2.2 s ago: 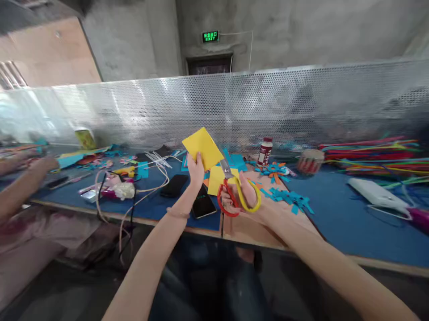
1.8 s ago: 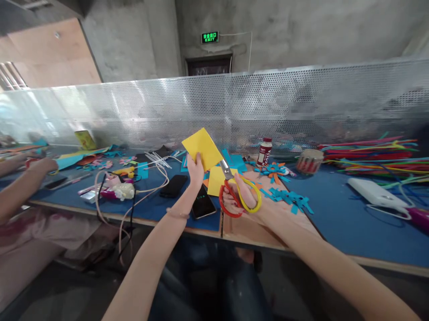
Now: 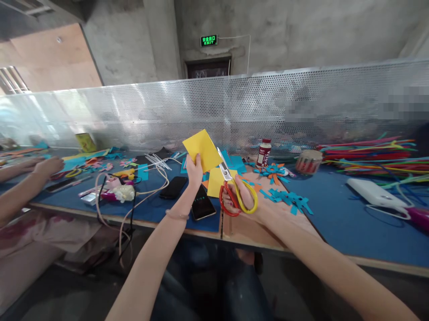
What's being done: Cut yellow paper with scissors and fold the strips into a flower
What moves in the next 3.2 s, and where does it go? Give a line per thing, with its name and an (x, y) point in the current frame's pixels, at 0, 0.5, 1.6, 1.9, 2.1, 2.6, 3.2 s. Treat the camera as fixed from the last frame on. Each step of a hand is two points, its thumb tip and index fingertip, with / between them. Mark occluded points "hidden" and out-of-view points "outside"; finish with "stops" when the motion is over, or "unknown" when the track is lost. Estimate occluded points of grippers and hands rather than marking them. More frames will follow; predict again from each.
right hand: (247, 188)/(239, 196) (252, 179)/(243, 190) (262, 187)/(255, 196) unknown

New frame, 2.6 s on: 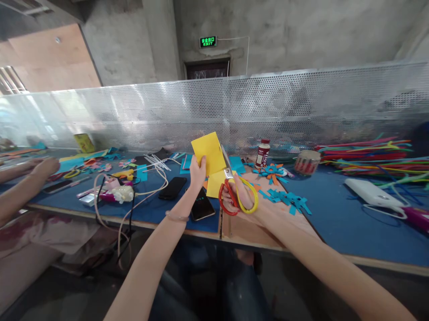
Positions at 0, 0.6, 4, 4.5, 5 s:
yellow paper sheet: (208, 153) (209, 154) (227, 165) (221, 156) (218, 154)
scissors with red and yellow handles: (232, 183) (233, 182) (253, 167) stops
left hand: (205, 157)/(203, 156) (205, 158)/(204, 156) (221, 166)/(222, 165) (214, 161)/(215, 160) (214, 161)/(213, 158)

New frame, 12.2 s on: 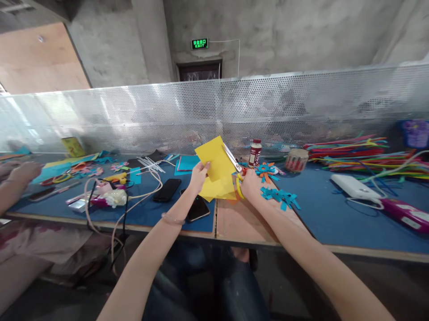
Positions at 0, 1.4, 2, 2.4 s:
yellow paper sheet: (216, 158) (218, 159) (221, 176) (224, 177)
left hand: (211, 163)/(212, 159) (212, 164)/(213, 160) (213, 171)/(219, 169) (218, 174)/(219, 174)

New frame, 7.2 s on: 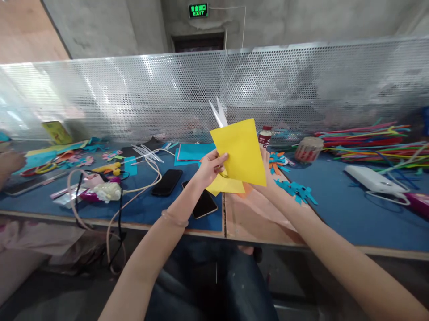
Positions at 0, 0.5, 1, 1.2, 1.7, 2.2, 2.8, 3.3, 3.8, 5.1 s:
yellow paper sheet: (240, 152) (246, 172) (249, 170) (236, 166) (203, 130) (207, 124) (214, 124) (211, 128) stops
scissors with red and yellow handles: (223, 123) (236, 130) (251, 136) (257, 139) (315, 164) (249, 203) (245, 205) (244, 206) (244, 208) (244, 210)
left hand: (228, 155)/(228, 153) (234, 167)/(238, 161) (230, 166)/(236, 158) (225, 161)/(232, 154) (195, 134)/(195, 133) (196, 131)/(195, 133) (197, 131)/(195, 136) (195, 134)/(193, 139) (195, 135)/(194, 138) (195, 135)/(193, 136)

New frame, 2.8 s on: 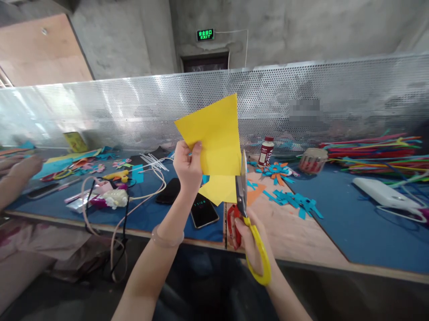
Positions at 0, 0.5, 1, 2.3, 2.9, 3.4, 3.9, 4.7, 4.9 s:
yellow paper sheet: (214, 138) (212, 141) (213, 141) (214, 141) (213, 141) (216, 140) (218, 141) (219, 146) (220, 147)
scissors with red and yellow handles: (245, 215) (243, 216) (243, 218) (244, 220) (244, 221) (245, 221) (245, 223) stops
right hand: (235, 216)/(236, 221) (234, 216)/(235, 222) (232, 217)/(235, 226) stops

